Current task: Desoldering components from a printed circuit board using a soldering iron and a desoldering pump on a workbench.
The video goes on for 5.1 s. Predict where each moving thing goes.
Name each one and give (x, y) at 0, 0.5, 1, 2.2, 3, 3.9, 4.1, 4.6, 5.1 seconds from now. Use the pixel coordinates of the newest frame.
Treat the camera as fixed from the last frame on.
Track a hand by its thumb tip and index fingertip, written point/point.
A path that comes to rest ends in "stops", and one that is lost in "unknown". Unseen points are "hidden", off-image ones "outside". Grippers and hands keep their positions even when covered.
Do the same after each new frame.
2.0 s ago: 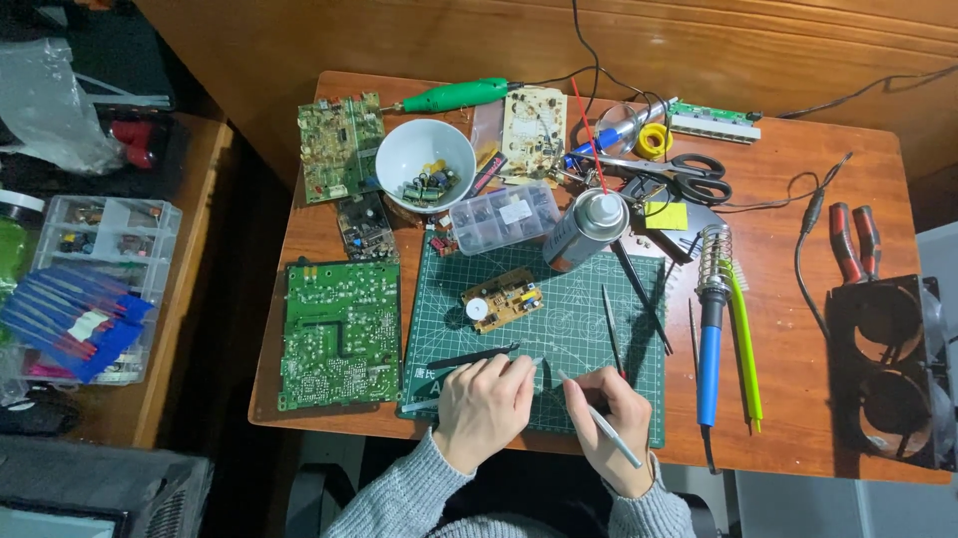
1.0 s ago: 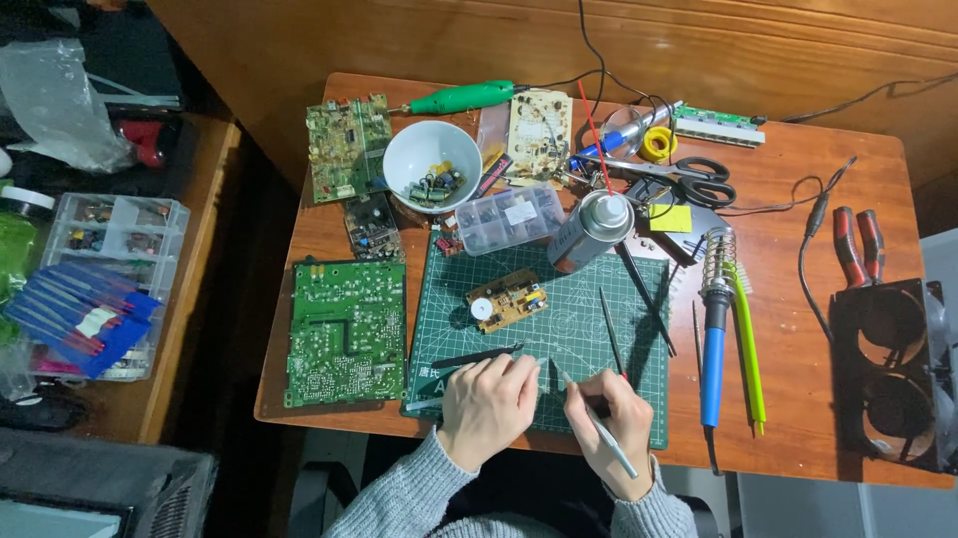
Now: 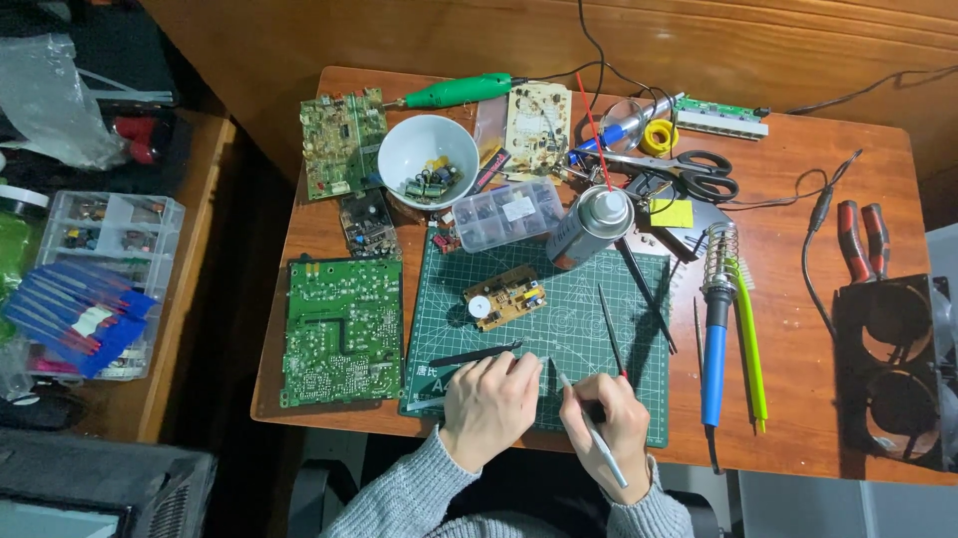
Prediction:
right hand: (569, 389)/(575, 406) (589, 409)/(579, 427) (570, 397)/(577, 410) (570, 395)/(575, 406) (575, 394)/(581, 403) (572, 392)/(581, 385) (573, 390)/(582, 388) (579, 385)/(585, 402) (586, 390)/(593, 420)

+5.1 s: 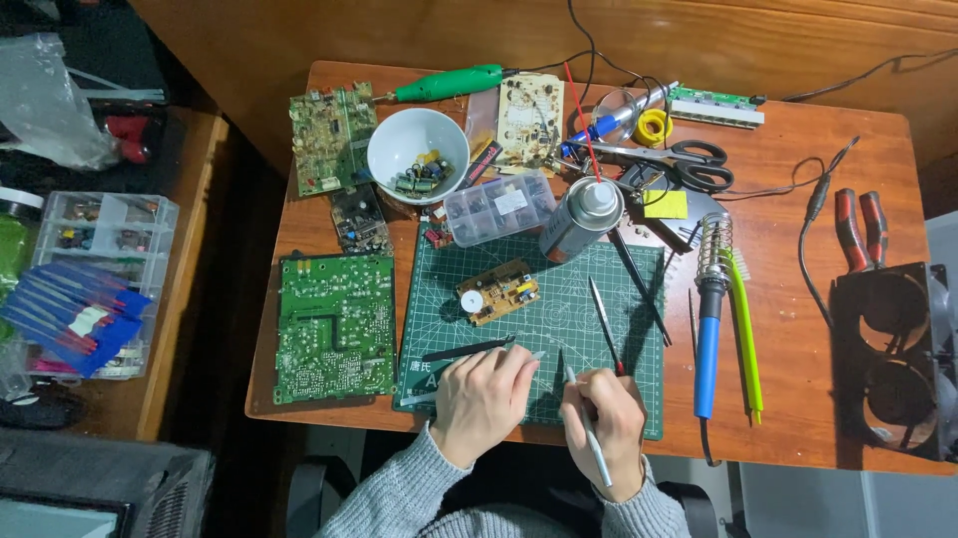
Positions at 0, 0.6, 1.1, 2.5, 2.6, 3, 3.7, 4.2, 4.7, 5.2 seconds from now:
silver craft knife: (588, 429) (590, 439) (592, 416) (589, 439) (594, 426) (592, 426) (568, 443) stops
left hand: (534, 359)/(523, 369) (534, 357)/(521, 370) (531, 358)/(522, 367) (527, 372)/(520, 370) (527, 372)/(520, 368) (523, 376)/(515, 382) stops
right hand: (578, 383)/(585, 413) (583, 399)/(584, 420) (576, 383)/(580, 381) (565, 401)/(566, 400) (567, 391)/(571, 396) (564, 389)/(576, 404) (549, 406)/(555, 420) stops

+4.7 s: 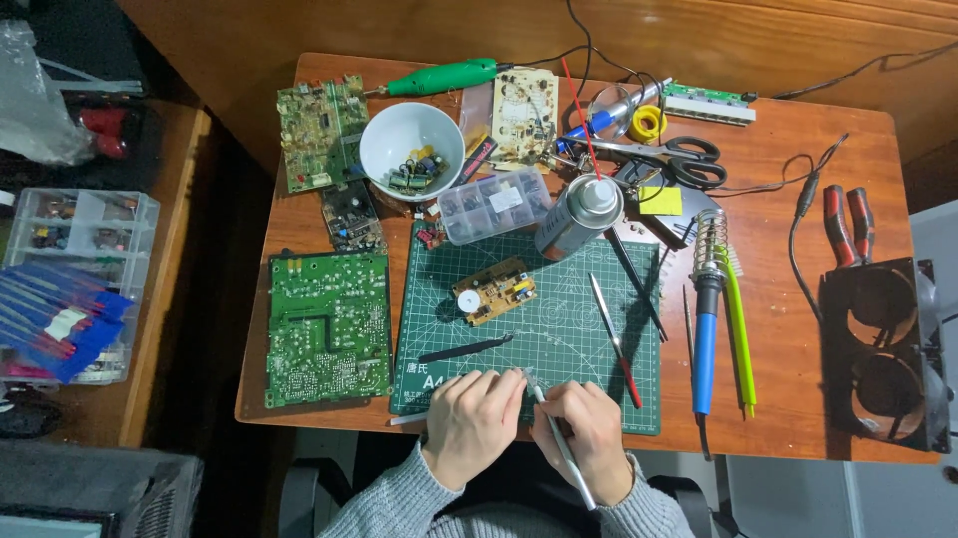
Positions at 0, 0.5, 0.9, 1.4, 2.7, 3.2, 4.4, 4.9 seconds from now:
right hand: (540, 403)/(551, 417) (543, 401)/(551, 414) (546, 401)/(553, 418) (544, 402)/(552, 416) (536, 394)/(544, 398) stops

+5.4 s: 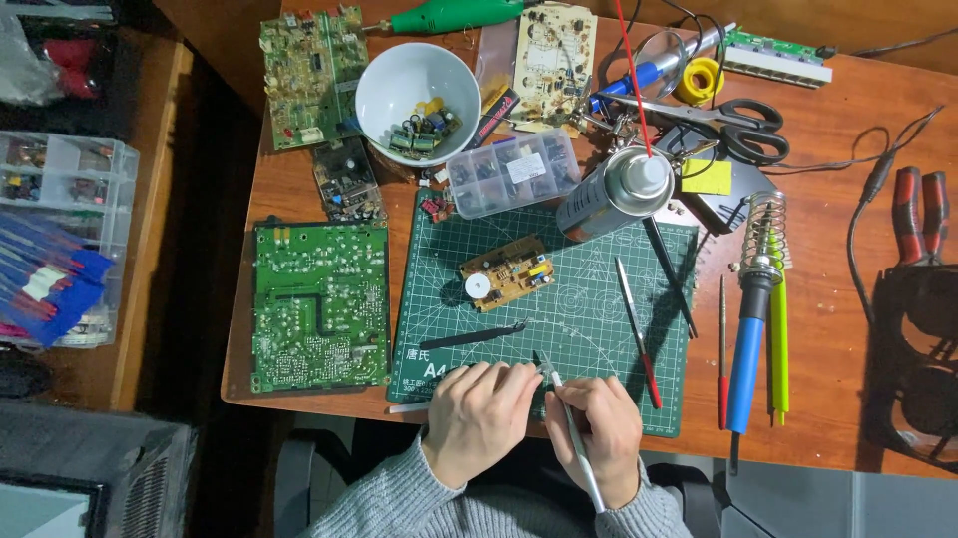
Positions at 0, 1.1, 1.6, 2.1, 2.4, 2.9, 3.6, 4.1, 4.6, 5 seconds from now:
silver craft knife: (572, 433) (574, 435) (573, 437) (572, 436) (572, 434) (571, 432) (613, 461) (609, 460) (595, 449) (592, 454)
right hand: (553, 394)/(563, 400) (553, 393)/(563, 398) (551, 393)/(561, 398) (551, 394)/(560, 398) (550, 393)/(561, 398) (549, 392)/(559, 397) (603, 415)/(595, 432) (595, 411)/(593, 436) (573, 395)/(584, 419) (562, 394)/(574, 422)

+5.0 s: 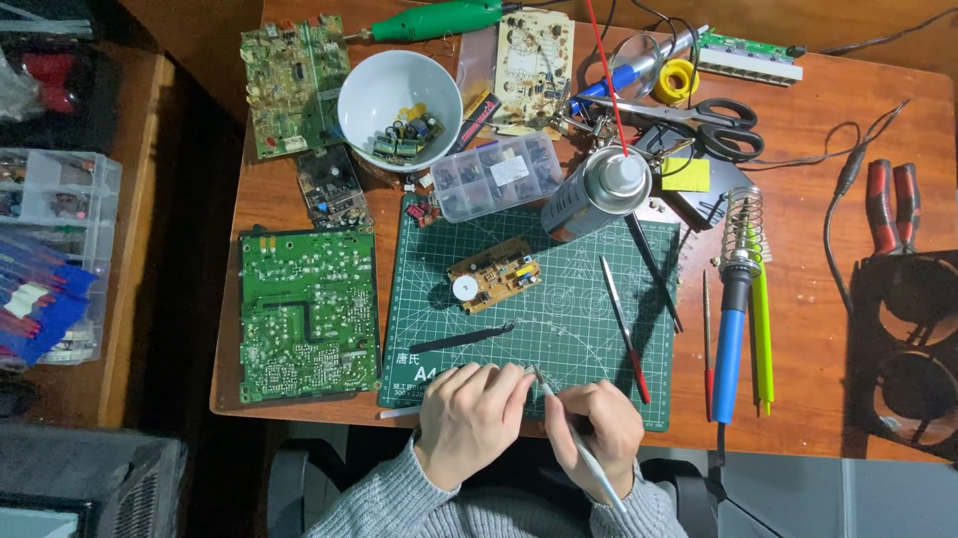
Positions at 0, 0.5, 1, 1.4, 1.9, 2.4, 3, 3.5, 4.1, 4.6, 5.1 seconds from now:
silver craft knife: (582, 450) (578, 448) (577, 439) (577, 437) (568, 440) (568, 439) (570, 440) (563, 433) (576, 449) (579, 436) (575, 397)
left hand: (529, 372)/(514, 390) (529, 371)/(514, 389) (531, 364)/(511, 385) (532, 365)/(515, 376) (525, 367)/(511, 380) (524, 367)/(511, 383) (524, 367)/(509, 387) (525, 370)/(509, 393) (527, 371)/(512, 391) (516, 368)/(501, 387) (518, 350)/(511, 355)
right hand: (551, 392)/(563, 419) (548, 392)/(562, 416) (549, 386)/(561, 406) (552, 387)/(561, 404) (539, 395)/(554, 407) (543, 394)/(555, 411) (544, 396)/(557, 414) (539, 387)/(550, 405) (551, 397)/(562, 420) (551, 386)/(564, 410) (553, 355)/(561, 366)

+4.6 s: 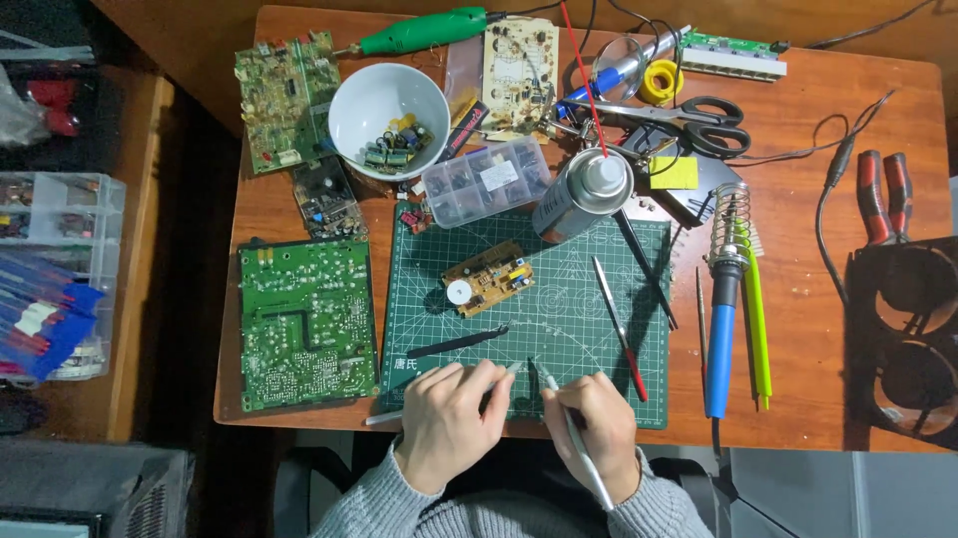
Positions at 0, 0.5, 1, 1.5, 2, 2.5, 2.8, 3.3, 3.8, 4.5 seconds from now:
silver craft knife: (575, 438) (571, 399) (567, 406) (575, 428) (560, 430) (559, 432) (558, 430) (551, 420) (565, 433) (560, 433)
left hand: (511, 372)/(497, 391) (511, 354)/(505, 359) (523, 363)/(505, 361) (514, 355)/(507, 360) (516, 361)/(501, 375) (510, 365)/(507, 362) (507, 364)/(507, 359) (513, 364)/(502, 377) stops
right hand: (547, 389)/(559, 412) (548, 358)/(556, 369) (543, 377)/(542, 369) (542, 389)/(549, 397) (537, 394)/(549, 408) (537, 390)/(539, 402) (536, 386)/(538, 397) (530, 380)/(532, 391) (539, 391)/(548, 401) (536, 391)/(543, 403)

